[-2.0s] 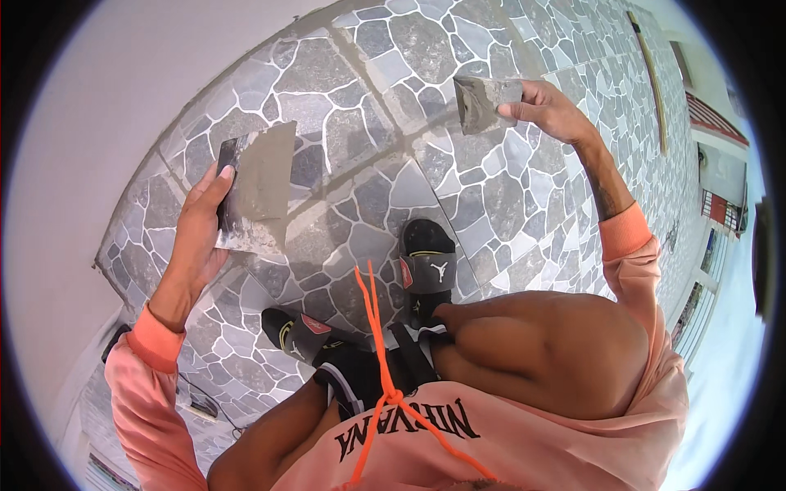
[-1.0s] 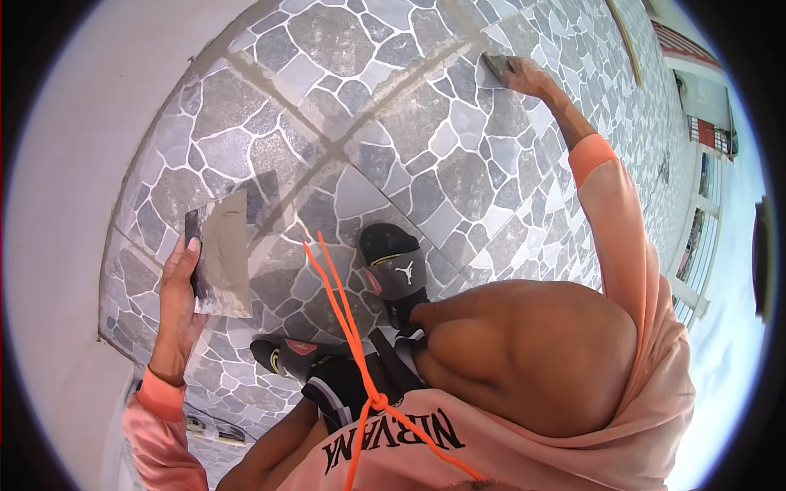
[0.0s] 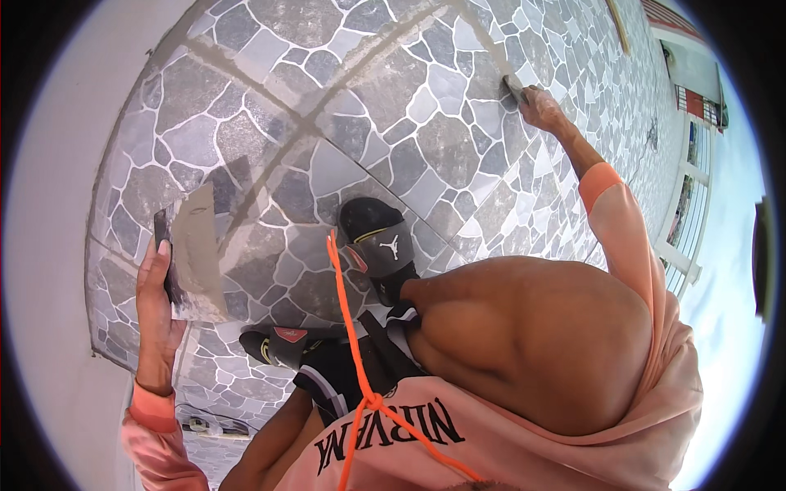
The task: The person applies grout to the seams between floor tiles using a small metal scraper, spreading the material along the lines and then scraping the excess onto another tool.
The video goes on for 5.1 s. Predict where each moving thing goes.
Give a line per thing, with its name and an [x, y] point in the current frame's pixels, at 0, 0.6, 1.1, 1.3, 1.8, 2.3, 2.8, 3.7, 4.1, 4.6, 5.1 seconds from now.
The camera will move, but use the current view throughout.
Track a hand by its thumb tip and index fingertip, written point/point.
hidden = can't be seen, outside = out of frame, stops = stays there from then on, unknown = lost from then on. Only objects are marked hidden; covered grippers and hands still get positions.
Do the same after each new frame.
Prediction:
large metal scraper: [192, 255] [193, 252] [194, 248] [196, 251] [195, 252] [192, 250] [180, 253] [310, 147] [345, 209] [324, 290] [351, 364]
small pink-backed scraper: [515, 90] [522, 109] [543, 122] [537, 129] [536, 130] [502, 64] outside [525, 226] [574, 235] [554, 145] [532, 123]
left hand: [162, 248]/[172, 228] [161, 243]/[168, 228] [167, 239]/[174, 221] [165, 241]/[175, 221] [167, 241]/[180, 220] [165, 240]/[176, 218] [148, 247]/[158, 225] [297, 108]/[319, 99] [335, 172]/[355, 154] [309, 285]/[297, 249] [343, 376]/[324, 347]
right hand: [523, 102]/[523, 96] [527, 124]/[528, 117] [546, 132]/[547, 126] [547, 134]/[544, 132] [536, 131]/[538, 128] [499, 52]/[495, 53] outside [539, 250]/[514, 209] [588, 251]/[566, 221] [568, 160]/[548, 141] [546, 133]/[529, 123]

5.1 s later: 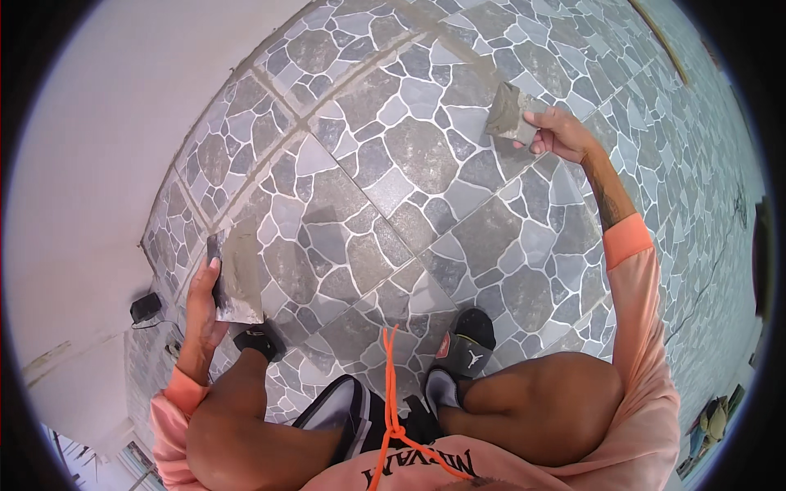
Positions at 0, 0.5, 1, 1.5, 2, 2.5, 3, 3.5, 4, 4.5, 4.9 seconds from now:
large metal scraper: [236, 275] [281, 276] [285, 309] [275, 320] [281, 315] [293, 307] [301, 307] [302, 311] [297, 313] [291, 316] [289, 316]
small pink-backed scraper: [513, 114] [505, 135] [497, 195] [429, 200] [424, 216] [439, 223] [530, 197] [563, 138] [559, 142] [559, 134] [564, 129]
left hand: [215, 261]/[227, 247] [255, 252]/[271, 237] [261, 291]/[276, 275] [253, 303]/[269, 287] [260, 298]/[275, 284] [273, 290]/[288, 275] [282, 289]/[296, 275] [282, 293]/[297, 278] unknown
right hand: [528, 120]/[517, 120] [525, 133]/[509, 127] [513, 189]/[500, 191] [450, 198]/[431, 191] [454, 200]/[421, 201] [473, 205]/[437, 204] [559, 188]/[528, 187] [563, 138]/[572, 137] [563, 149]/[568, 140] [562, 132]/[567, 131] [562, 127]/[566, 128]

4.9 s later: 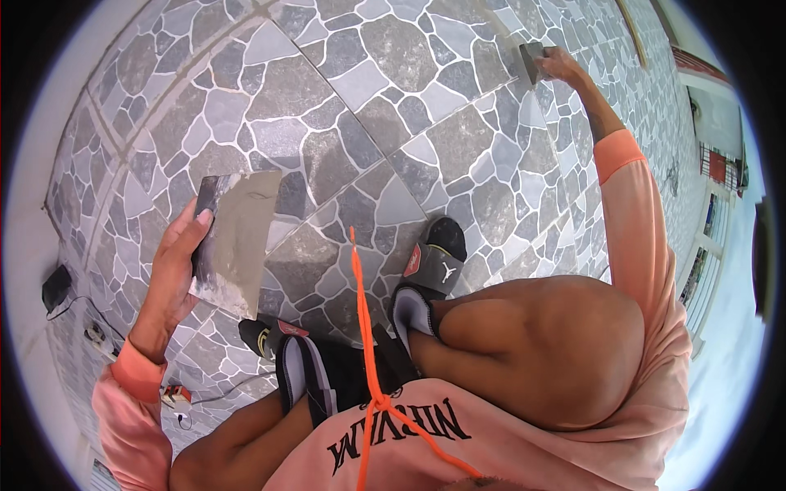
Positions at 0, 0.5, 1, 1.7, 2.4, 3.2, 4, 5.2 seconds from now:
large metal scraper: [233, 241] [229, 244] [225, 246] [224, 254] [231, 249] [235, 211] [196, 94] [235, 100]
small pink-backed scraper: [532, 61] [548, 93] [545, 129] [516, 68] [526, 84] [431, 96] [277, 123] [285, 173]
left hand: [206, 214]/[221, 196] [201, 219]/[215, 202] [197, 222]/[210, 203] [191, 230]/[201, 213] [201, 223]/[218, 203] [206, 197]/[220, 180] [185, 108]/[203, 95] [216, 111]/[217, 114]
right hand: [532, 58]/[532, 61] [548, 96]/[551, 96] [545, 103]/[547, 112] [535, 79]/[523, 65] [542, 86]/[532, 83] [448, 112]/[439, 97] [278, 166]/[274, 158] [306, 179]/[297, 170]

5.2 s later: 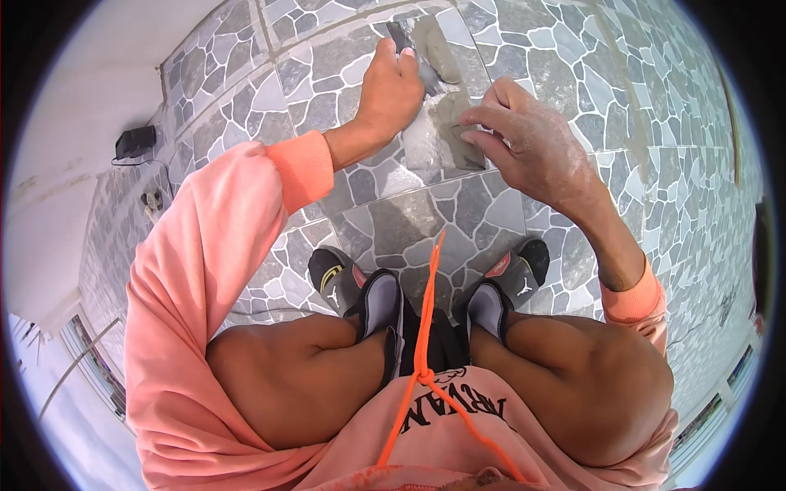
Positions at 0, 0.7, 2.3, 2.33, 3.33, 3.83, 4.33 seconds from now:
large metal scraper: [425, 54] [432, 57] [473, 6] [475, 4] [449, 146] [439, 158] [448, 161]
small pink-backed scraper: [441, 133] [444, 143] [498, 94] [501, 92] [661, 174] [641, 159] [641, 146]
left hand: [409, 53]/[400, 57] [418, 56]/[409, 61] [452, 7]/[445, 29] [454, 5]/[447, 27] [422, 121]/[416, 96] [415, 137]/[411, 117] [425, 140]/[421, 123]
right hand: [481, 136]/[478, 126] [468, 124]/[465, 119] [455, 141]/[431, 148] [462, 137]/[433, 147] [663, 184]/[666, 178] [651, 173]/[648, 155] [644, 153]/[647, 148]

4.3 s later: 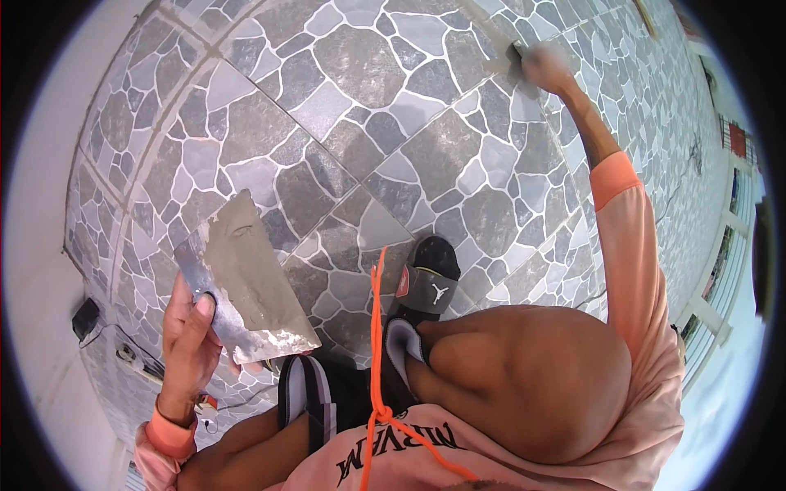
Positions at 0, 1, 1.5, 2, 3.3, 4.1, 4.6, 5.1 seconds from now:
large metal scraper: [246, 282] [196, 322] [203, 338] [199, 334] [219, 272] [208, 287] [192, 284] [205, 281]
small pink-backed scraper: [517, 55] [504, 65] [478, 75] [505, 77] [307, 210] [239, 234] [276, 222] [254, 235]
left hand: [204, 300]/[211, 256] [163, 346]/[156, 304] [176, 358]/[170, 322] [173, 351]/[172, 314] [194, 275]/[197, 250] [186, 290]/[187, 262] [169, 290]/[170, 264] [180, 284]/[184, 262]
right hand: [524, 62]/[526, 54] [524, 80]/[513, 66] [492, 83]/[491, 69] [511, 74]/[507, 68] [326, 232]/[303, 201] [283, 235]/[216, 244] [285, 227]/[267, 207] [261, 187]/[224, 224]

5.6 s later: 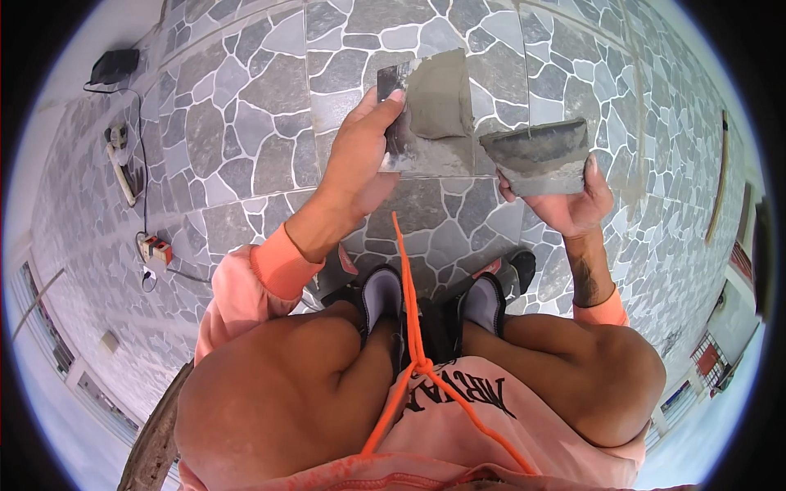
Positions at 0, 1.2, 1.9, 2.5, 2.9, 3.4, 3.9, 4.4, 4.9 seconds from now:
large metal scraper: [427, 113] [425, 121] [463, 64] [491, 147] [491, 145] [477, 155] [467, 145] [444, 125] [419, 114]
small pink-backed scraper: [539, 157] [524, 134] [492, 141] [515, 169] [515, 172] [514, 178] [518, 175] [507, 167] [549, 120]
left hand: [402, 95]/[418, 87] [408, 91]/[412, 79] [412, 93]/[420, 59] [449, 154]/[492, 136] [445, 153]/[487, 144] [409, 154]/[475, 148] [413, 137]/[474, 134] [396, 124]/[445, 112] [399, 99]/[409, 84]
right hand: [605, 159]/[531, 124] [539, 182]/[530, 118] [540, 124]/[477, 113] [546, 131]/[489, 117] [547, 133]/[489, 118] [544, 139]/[486, 126] [548, 142]/[488, 130] [550, 144]/[489, 130] [607, 142]/[537, 98]

